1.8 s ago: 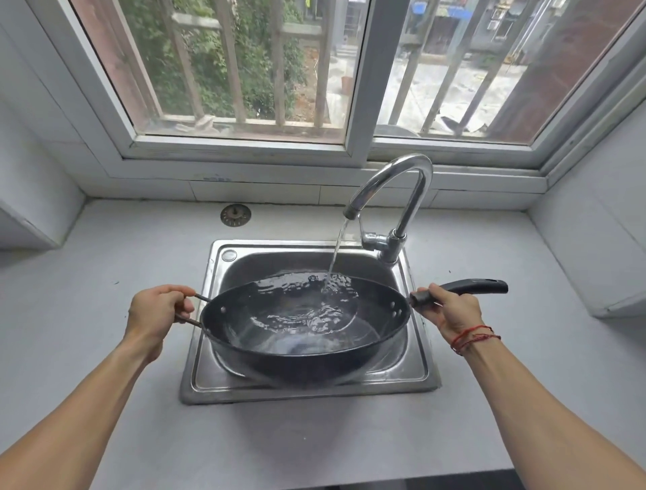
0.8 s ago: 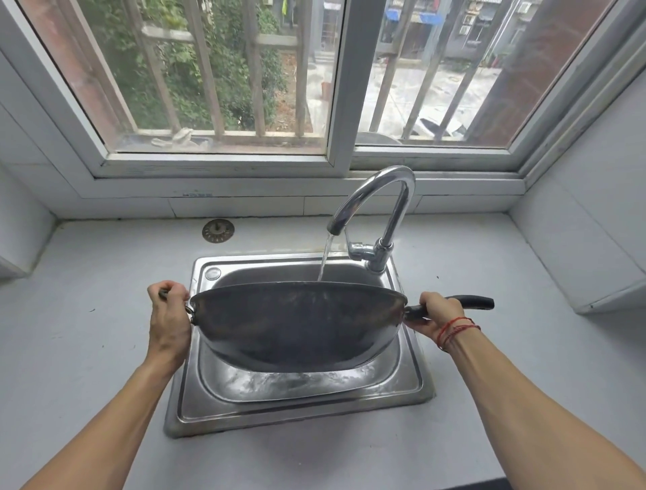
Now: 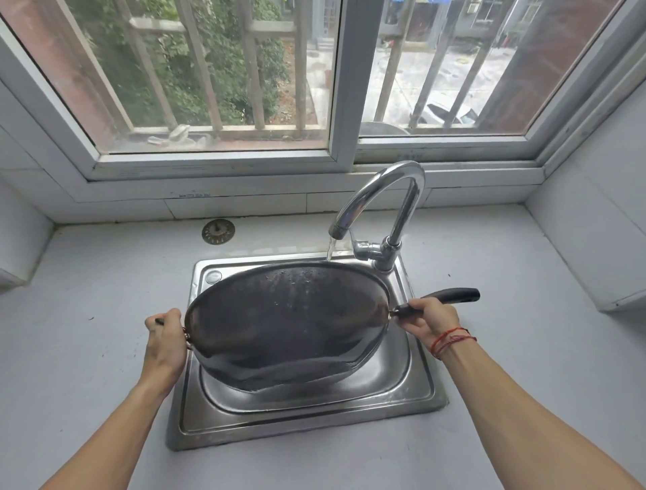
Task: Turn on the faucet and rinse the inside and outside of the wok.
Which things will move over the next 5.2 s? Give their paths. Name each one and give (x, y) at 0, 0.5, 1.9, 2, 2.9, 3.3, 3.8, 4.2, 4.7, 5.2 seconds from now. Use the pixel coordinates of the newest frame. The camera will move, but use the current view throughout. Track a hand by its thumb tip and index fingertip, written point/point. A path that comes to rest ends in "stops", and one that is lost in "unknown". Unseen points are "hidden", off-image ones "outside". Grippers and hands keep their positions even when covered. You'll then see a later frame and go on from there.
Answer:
black wok: (288, 326) (286, 314) (275, 307) (278, 306) (326, 308) (326, 308) (309, 302) (311, 303) (312, 304) (304, 299)
left hand: (175, 311)/(178, 322) (180, 303)/(176, 318) (168, 299)/(167, 315) (171, 298)/(169, 314) (223, 277)/(212, 299) (227, 274)/(216, 292) (208, 276)/(203, 298) (212, 272)/(205, 299) (215, 270)/(209, 295) (201, 262)/(196, 290)
right hand: (407, 307)/(408, 303) (398, 296)/(402, 295) (386, 285)/(389, 285) (389, 286)/(393, 287) (434, 304)/(438, 304) (434, 304)/(437, 303) (415, 301)/(417, 299) (413, 298)/(416, 296) (417, 298)/(421, 301) (408, 293)/(413, 297)

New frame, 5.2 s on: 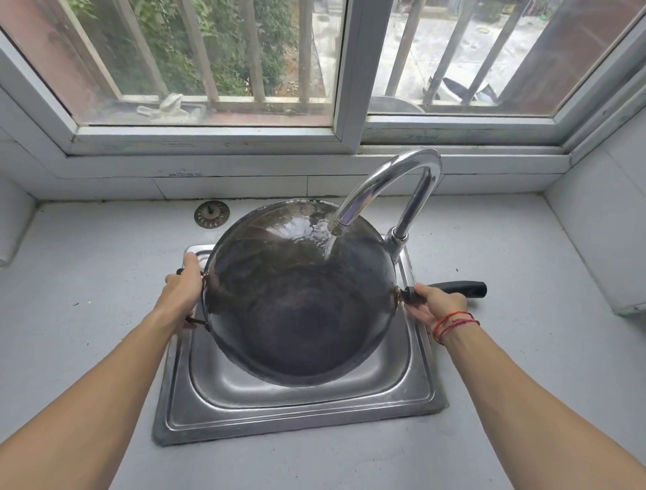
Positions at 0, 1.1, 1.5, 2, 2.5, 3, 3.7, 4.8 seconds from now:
black wok: (300, 293) (263, 286) (280, 289) (315, 296) (322, 297) (320, 296) (279, 294) (287, 298)
left hand: (189, 250)/(186, 279) (132, 269)/(144, 281) (154, 265)/(167, 280) (199, 258)/(204, 267) (210, 260)/(222, 271) (207, 260)/(216, 271) (152, 271)/(168, 285) (156, 269)/(178, 286)
right hand: (412, 290)/(417, 294) (380, 277)/(385, 277) (395, 286)/(401, 284) (428, 306)/(430, 304) (433, 312)/(433, 310) (431, 309)/(431, 306) (395, 295)/(400, 289) (405, 299)/(407, 295)

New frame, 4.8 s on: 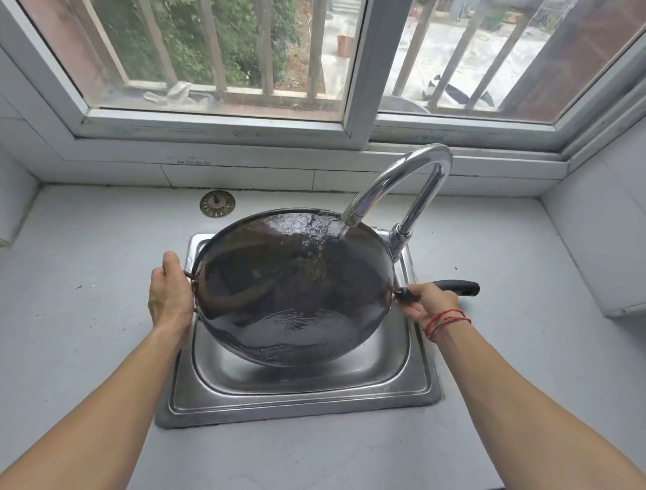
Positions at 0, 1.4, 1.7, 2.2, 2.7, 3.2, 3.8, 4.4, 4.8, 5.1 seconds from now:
black wok: (293, 288) (345, 288) (351, 286) (347, 288) (329, 287) (290, 276) (278, 274) (284, 271) (285, 274) (282, 283)
left hand: (166, 254)/(185, 272) (234, 218)/(243, 236) (238, 213)/(246, 233) (236, 215)/(245, 238) (214, 226)/(226, 245) (163, 239)/(181, 261) (148, 251)/(168, 276) (154, 250)/(172, 273) (166, 275)/(156, 261) (159, 294)/(151, 267)
right hand: (407, 294)/(409, 290) (444, 323)/(448, 319) (446, 324)/(451, 320) (446, 324)/(451, 323) (431, 313)/(436, 313) (406, 282)/(410, 281) (401, 273)/(403, 266) (403, 259)/(409, 259) (405, 255)/(413, 258) (404, 251)/(414, 256)

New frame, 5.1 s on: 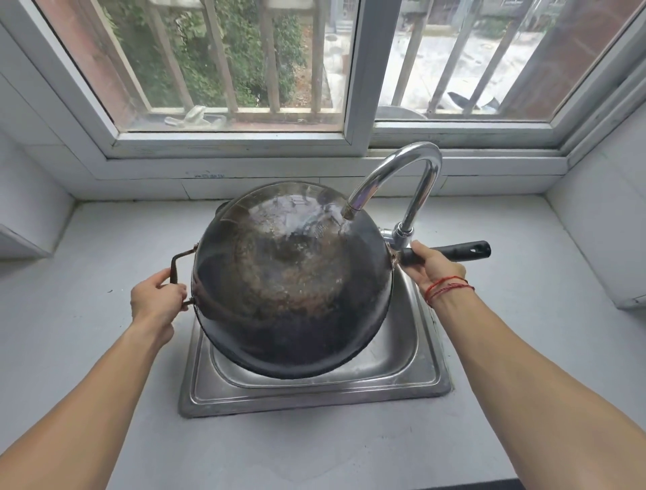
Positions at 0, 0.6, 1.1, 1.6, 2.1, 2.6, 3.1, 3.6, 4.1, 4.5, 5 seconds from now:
black wok: (292, 280) (286, 295) (291, 299) (305, 290) (312, 291) (303, 286) (298, 281) (289, 282) (289, 283) (316, 280) (341, 279)
left hand: (181, 293)/(173, 270) (161, 310)/(169, 295) (156, 319)/(162, 315) (176, 320)/(180, 321) (195, 314)/(192, 312) (193, 310)/(188, 307) (188, 304)/(182, 303) (180, 309)/(174, 305) (181, 311)/(176, 303) (214, 299)/(216, 294) (238, 278)/(234, 273)
right hand: (405, 246)/(416, 252) (405, 260)/(416, 265) (417, 284)/(432, 293) (434, 306)/(445, 308) (437, 304)/(444, 301) (420, 291)/(425, 288) (411, 282)/(413, 280) (403, 278)/(405, 275) (403, 278)/(404, 276) (430, 283)/(430, 285) (451, 297)/(447, 297)

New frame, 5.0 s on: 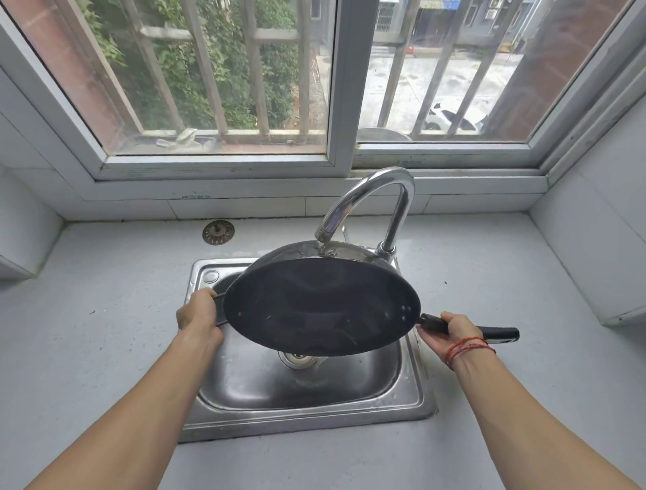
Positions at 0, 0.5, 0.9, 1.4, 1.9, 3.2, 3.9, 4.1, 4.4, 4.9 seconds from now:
black wok: (322, 299) (332, 297) (332, 298) (335, 299) (334, 298) (252, 286) (281, 291) (294, 292) (300, 299) (294, 308)
left hand: (217, 299)/(215, 294) (224, 283)/(225, 283) (223, 286)/(222, 283) (228, 280)/(225, 274) (226, 283)/(228, 275) (141, 340)/(141, 328) (169, 337)/(160, 326) (181, 328)/(182, 317) (189, 319)/(186, 311) (184, 314)/(181, 321)
right hand: (434, 316)/(430, 316) (442, 322)/(437, 322) (443, 325)/(437, 326) (443, 332)/(437, 333) (443, 334)/(437, 333) (375, 268)/(374, 264) (401, 289)/(402, 289) (415, 298)/(416, 298) (422, 307)/(422, 307) (416, 306)/(419, 309)

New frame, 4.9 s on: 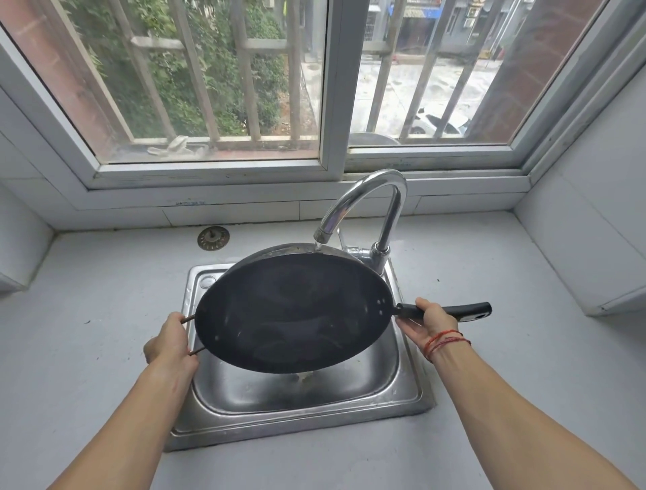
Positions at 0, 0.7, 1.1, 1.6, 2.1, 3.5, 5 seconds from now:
black wok: (294, 309) (278, 302) (274, 324) (271, 345) (272, 344) (276, 346) (271, 344)
left hand: (185, 319)/(182, 326) (154, 306)/(157, 306) (146, 311)/(155, 302) (151, 330)/(160, 322) (156, 326)/(163, 324) stops
right hand: (411, 303)/(414, 306) (398, 283)/(406, 295) (390, 284)/(393, 299) (382, 299)/(384, 312) (386, 298)/(387, 314) (349, 236)/(351, 246) (388, 299)/(387, 307)

